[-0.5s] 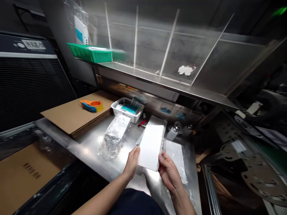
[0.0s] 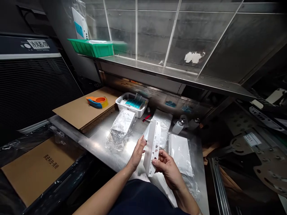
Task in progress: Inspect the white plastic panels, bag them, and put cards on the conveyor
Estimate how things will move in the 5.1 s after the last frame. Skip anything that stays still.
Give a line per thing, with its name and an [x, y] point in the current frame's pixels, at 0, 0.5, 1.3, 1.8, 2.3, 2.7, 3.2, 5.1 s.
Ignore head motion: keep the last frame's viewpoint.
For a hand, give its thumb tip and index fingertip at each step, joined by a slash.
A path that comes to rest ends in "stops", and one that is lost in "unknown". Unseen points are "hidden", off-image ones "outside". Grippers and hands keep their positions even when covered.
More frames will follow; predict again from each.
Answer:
white plastic panel: [152, 148] [149, 153] [148, 143] [142, 135] [138, 131] [132, 131] [133, 138] [141, 145]
clear plastic bag: hidden hidden hidden hidden hidden hidden [157, 129] [143, 139]
left hand: [144, 141]/[144, 136] [152, 150]/[145, 136] [151, 160]/[142, 133] [136, 124]/[146, 130] [127, 125]/[139, 122] [122, 128]/[135, 121] [123, 132]/[135, 131] [132, 143]/[145, 141]
right hand: [153, 160]/[153, 154] [150, 166]/[149, 160] [149, 157]/[147, 153] [162, 146]/[164, 136] [144, 150]/[140, 149] [135, 149]/[133, 149] [154, 140]/[150, 132] [143, 145]/[140, 143]

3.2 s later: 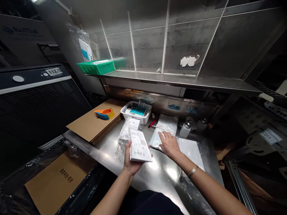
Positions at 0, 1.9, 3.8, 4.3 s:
white plastic panel: [140, 146] [146, 154] [194, 158] [194, 158]
white plastic panel: hidden hidden outside [164, 169]
clear plastic bag: [163, 134] [150, 146] [196, 167] [196, 167]
left hand: [130, 141]/[141, 138] [139, 151]/[152, 148] [154, 147]/[155, 146] [155, 144]/[164, 146]
right hand: [162, 146]/[157, 138] [150, 152]/[148, 150] outside [178, 138]/[172, 135]

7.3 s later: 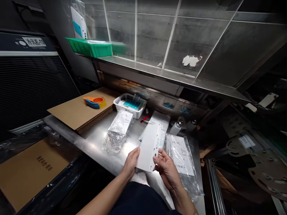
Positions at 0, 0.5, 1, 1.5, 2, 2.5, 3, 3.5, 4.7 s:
white plastic panel: [150, 148] [147, 153] [148, 159] [149, 160] [147, 163] [145, 148] [137, 143] [138, 142] [147, 152]
left hand: [142, 148]/[145, 145] [148, 154]/[143, 139] [153, 160]/[144, 141] [153, 162]/[145, 143] [152, 164]/[144, 143] [143, 165]/[142, 141] [135, 142]/[137, 135] [126, 131]/[144, 137] [146, 143]/[150, 152]
right hand: [156, 156]/[154, 149] [150, 164]/[148, 161] [160, 142]/[159, 151] [164, 140]/[163, 137] [149, 151]/[151, 143] [148, 165]/[147, 155] [154, 156]/[159, 142] [148, 162]/[151, 170] [152, 136]/[154, 136]

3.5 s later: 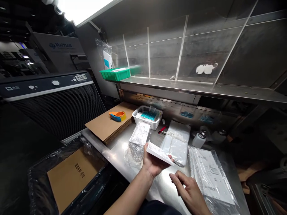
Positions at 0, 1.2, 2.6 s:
white plastic panel: [159, 153] [169, 164] [155, 150]
clear plastic bag: hidden [176, 142] [157, 149]
left hand: [147, 142]/[165, 148] [167, 155]/[172, 165] [156, 174]/[158, 158]
right hand: [172, 176]/[176, 186] [173, 147]/[174, 148] [164, 159]/[163, 151]

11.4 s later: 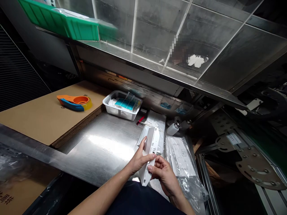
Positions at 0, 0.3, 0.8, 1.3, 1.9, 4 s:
white plastic panel: [149, 155] [149, 157] [151, 158] [152, 159] [149, 151] [128, 134]
left hand: [154, 154]/[146, 137] [154, 155]/[147, 137] [156, 162]/[148, 138] [157, 165]/[149, 138] [145, 162]/[144, 142] unknown
right hand: [149, 167]/[150, 162] [149, 167]/[150, 164] [162, 145]/[160, 145] [156, 149]/[158, 146] [160, 157]/[160, 170] [126, 157]/[124, 156]

